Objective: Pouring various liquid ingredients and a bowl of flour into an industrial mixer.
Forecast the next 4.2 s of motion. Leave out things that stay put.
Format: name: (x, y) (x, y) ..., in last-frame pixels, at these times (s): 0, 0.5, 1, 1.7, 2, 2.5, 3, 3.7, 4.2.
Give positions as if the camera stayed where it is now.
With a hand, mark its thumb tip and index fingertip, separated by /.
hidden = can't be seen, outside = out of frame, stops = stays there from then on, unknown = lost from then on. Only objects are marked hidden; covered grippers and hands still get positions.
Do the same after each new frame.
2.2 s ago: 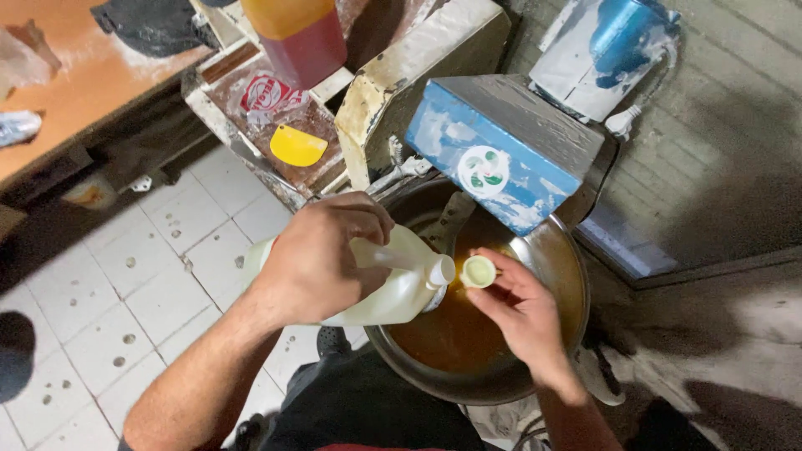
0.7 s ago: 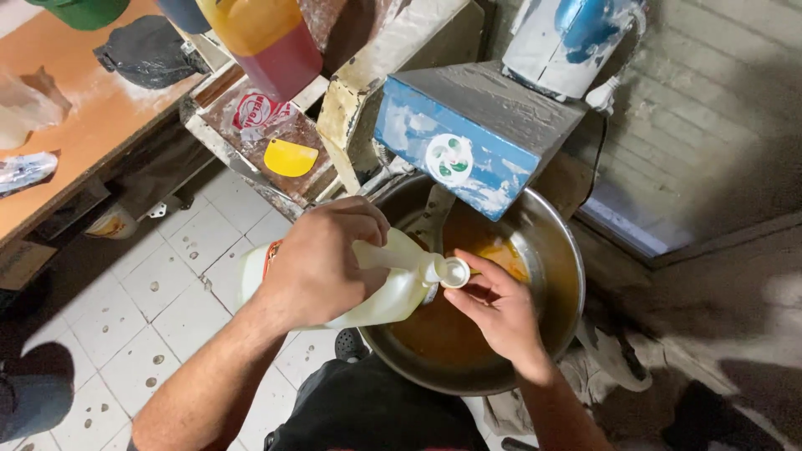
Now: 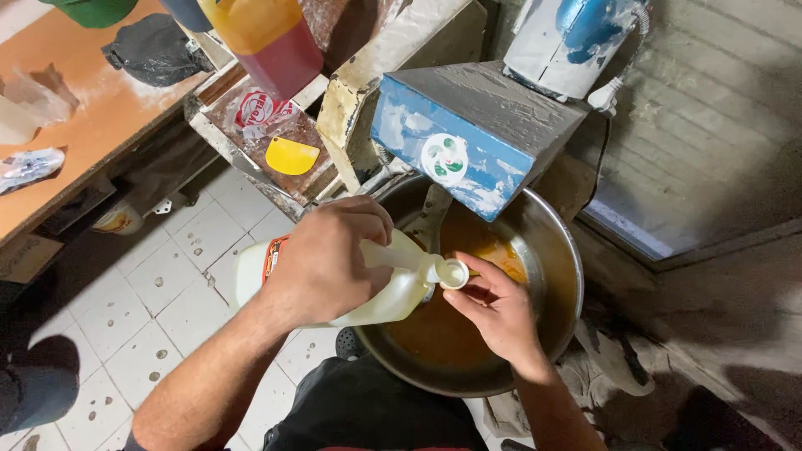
plastic jug of pale yellow liquid: (348, 282) (348, 283) (346, 286) (344, 286) (345, 287) (349, 288) (342, 285) (278, 280) (230, 250)
white screw cap with yellowish stains: (452, 273) (452, 274) (451, 274) (453, 275) (453, 275) (452, 276) (447, 275) (501, 243) (482, 256)
left hand: (382, 273)/(375, 248) (387, 275)/(377, 250) (382, 276)/(372, 252) (381, 276)/(371, 252) (384, 277)/(374, 253) (386, 275)/(373, 251) (364, 279)/(352, 256) (273, 277)/(263, 258) (187, 259)/(176, 248)
right hand: (450, 296)/(458, 255) (451, 295)/(458, 256) (448, 297)/(457, 257) (450, 296)/(458, 257) (449, 298)/(458, 259) (449, 296)/(458, 257) (445, 296)/(453, 254) (493, 265)/(496, 226) (473, 278)/(472, 244)

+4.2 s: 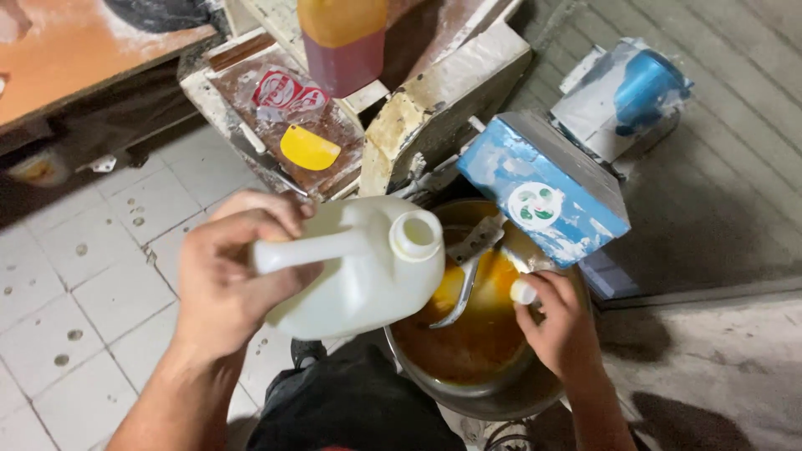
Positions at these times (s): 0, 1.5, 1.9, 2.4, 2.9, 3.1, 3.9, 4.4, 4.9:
plastic jug of pale yellow liquid: (351, 269) (382, 285) (379, 285) (374, 278) (389, 269) (391, 270) (393, 269) (390, 267) (385, 265)
white screw cap with yellowish stains: (524, 292) (499, 279) (499, 267) (477, 297) (475, 241) (463, 256) (472, 248) stops
left hand: (302, 273)/(297, 261) (351, 277)/(338, 264) (349, 279)/(336, 266) (349, 274)/(336, 261) (360, 270)/(353, 255) (363, 268)/(353, 255) (360, 265)/(353, 254) stops
right hand: (512, 310)/(516, 279) (485, 291)/(497, 267) (481, 286)/(499, 256) (471, 295)/(487, 270) (483, 262)/(466, 207) (473, 274)/(442, 247) (481, 288)/(480, 233) (495, 297)/(496, 240) (460, 264)/(482, 227)

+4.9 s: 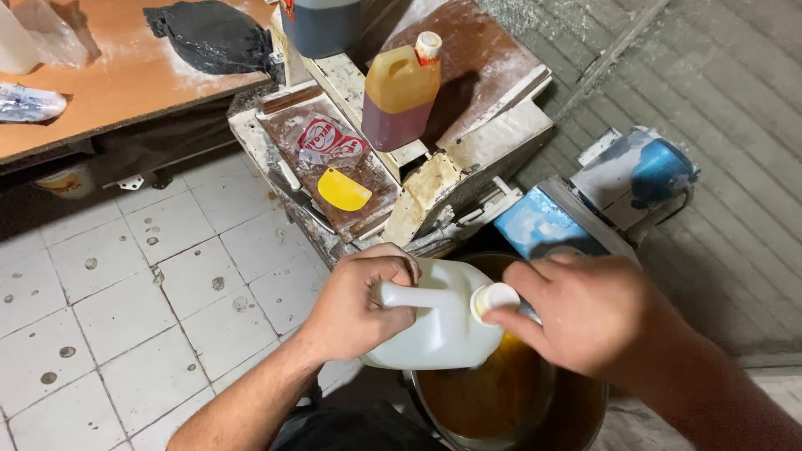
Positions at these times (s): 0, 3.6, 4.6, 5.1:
plastic jug of pale yellow liquid: (432, 314) (342, 41) stops
white screw cap with yellowish stains: (499, 302) outside stops
plastic jug of dark liquid: (321, 23) (321, 23) (211, 104) (286, 300)
white screw cap with brownish stains: hidden outside (209, 4) (294, 255)
left hand: (407, 314)/(404, 299) outside (172, 42)/(133, 44) (243, 280)/(217, 274)

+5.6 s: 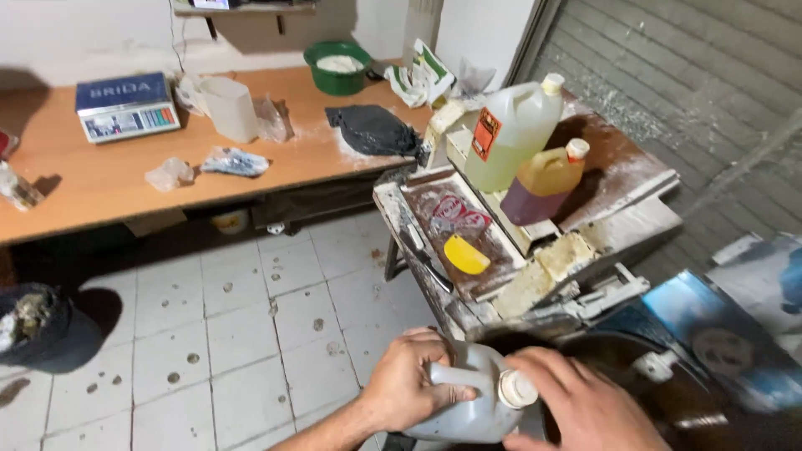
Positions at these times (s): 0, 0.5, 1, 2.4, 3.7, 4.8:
plastic jug of dark liquid: (466, 395) outside outside outside outside outside
white screw cap with brownish stains: (518, 388) outside (673, 450) outside (645, 450) outside
left hand: (474, 402)/(440, 379) outside/(512, 436) outside/(571, 434) outside/(649, 432) outside/(672, 438) outside/(677, 438)
right hand: (520, 431)/(519, 369) outside/(602, 427) outside/(639, 430) outside/(651, 432) outside/(639, 442) outside/(637, 446)

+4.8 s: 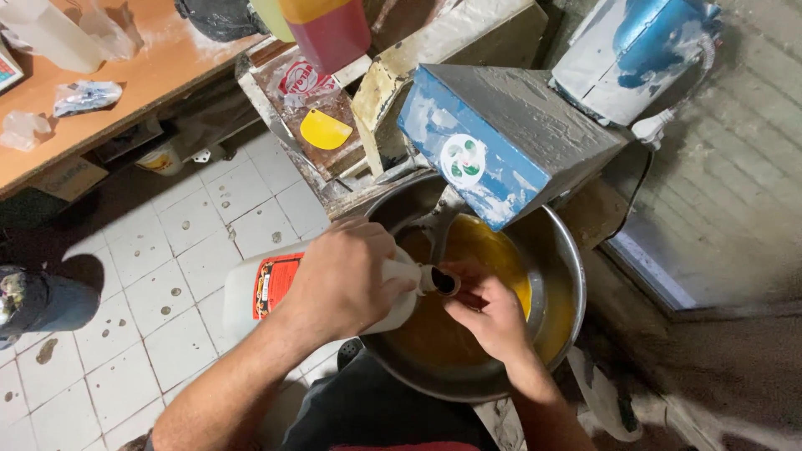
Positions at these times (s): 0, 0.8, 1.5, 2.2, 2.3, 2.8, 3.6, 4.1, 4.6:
plastic jug of dark liquid: (323, 294) (323, 292) (322, 292) (305, 283) (304, 283) (306, 278) (322, 282) stops
left hand: (410, 287)/(390, 264) (413, 286)/(393, 263) (411, 285)/(391, 262) (361, 278)/(343, 253) (363, 277)/(346, 251) (371, 278)/(351, 253) (395, 279)/(371, 257) (399, 278)/(378, 257) (402, 277)/(381, 258)
right hand: (451, 305)/(456, 275) (451, 302)/(457, 273) (450, 303)/(455, 273) (497, 271)/(473, 248) (496, 267)/(471, 248) (450, 301)/(454, 272) (444, 294)/(448, 262) stops

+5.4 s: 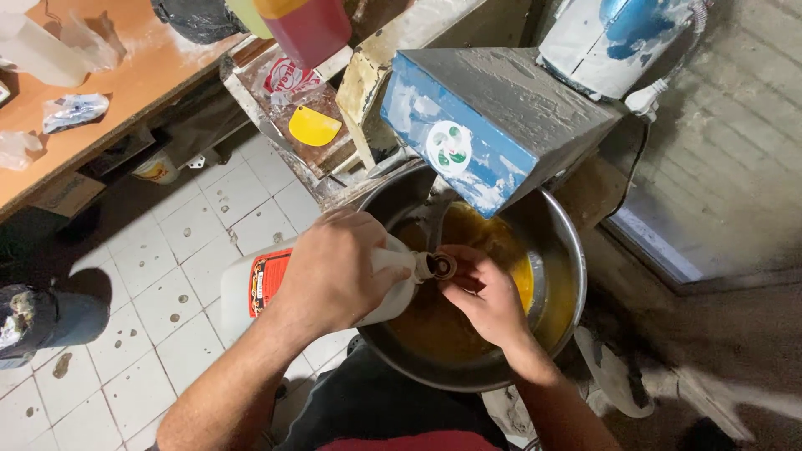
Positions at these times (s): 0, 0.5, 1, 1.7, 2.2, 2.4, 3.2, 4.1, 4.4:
plastic jug of dark liquid: (321, 286) (321, 285) (321, 284) (321, 284) (321, 284) (321, 283) (321, 283) (302, 289) (307, 288)
left hand: (401, 275)/(377, 256) (401, 275)/(376, 255) (403, 274)/(380, 255) (405, 272)/(380, 255) (404, 274)/(380, 254) (405, 274)/(381, 253) (405, 275)/(378, 256) (369, 276)/(349, 255) (378, 278)/(358, 254)
right hand: (446, 290)/(450, 256) (445, 288)/(446, 253) (445, 288)/(445, 253) (445, 288)/(445, 253) (445, 288)/(446, 253) (446, 288)/(447, 253) (445, 289)/(446, 253) (504, 267)/(480, 245) (498, 270)/(482, 244)

